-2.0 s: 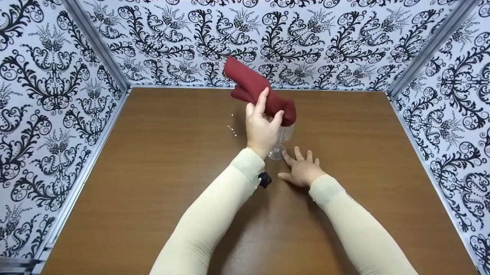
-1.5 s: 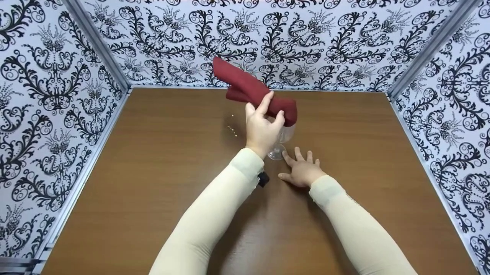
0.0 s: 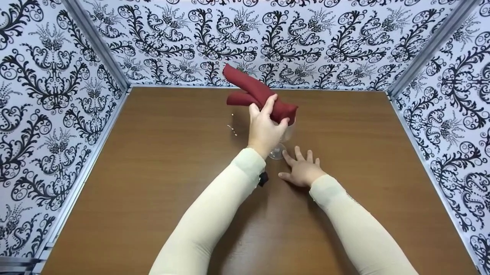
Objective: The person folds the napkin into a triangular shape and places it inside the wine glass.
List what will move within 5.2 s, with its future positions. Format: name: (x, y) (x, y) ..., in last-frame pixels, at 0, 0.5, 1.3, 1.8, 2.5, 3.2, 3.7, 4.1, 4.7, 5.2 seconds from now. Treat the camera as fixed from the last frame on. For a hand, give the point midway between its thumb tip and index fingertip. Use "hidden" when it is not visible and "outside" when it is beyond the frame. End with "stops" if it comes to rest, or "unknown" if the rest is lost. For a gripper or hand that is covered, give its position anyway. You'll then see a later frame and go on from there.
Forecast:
red cloth napkin: (261, 95) (262, 94) (265, 95) (265, 94) (267, 97) (269, 97) (270, 97) (269, 98) (270, 98) (270, 103)

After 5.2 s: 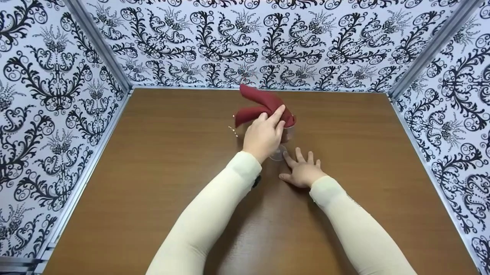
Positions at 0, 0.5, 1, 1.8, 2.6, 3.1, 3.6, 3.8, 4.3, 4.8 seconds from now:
red cloth napkin: (271, 104) (275, 109) (274, 109) (274, 108) (274, 109) (273, 116) (277, 115) (280, 114) (285, 114) (289, 115)
left hand: (286, 115) (257, 111) (249, 117) (247, 123) stops

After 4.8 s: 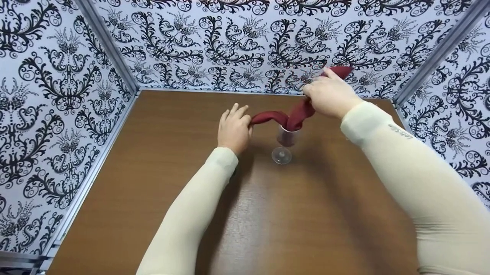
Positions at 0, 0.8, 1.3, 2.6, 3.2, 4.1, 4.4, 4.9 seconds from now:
left hand: (252, 125) (250, 126) (250, 126) (252, 130) (254, 134) (255, 135) stops
right hand: (314, 101) (321, 104) (327, 118) (327, 135) (325, 138) (323, 139) stops

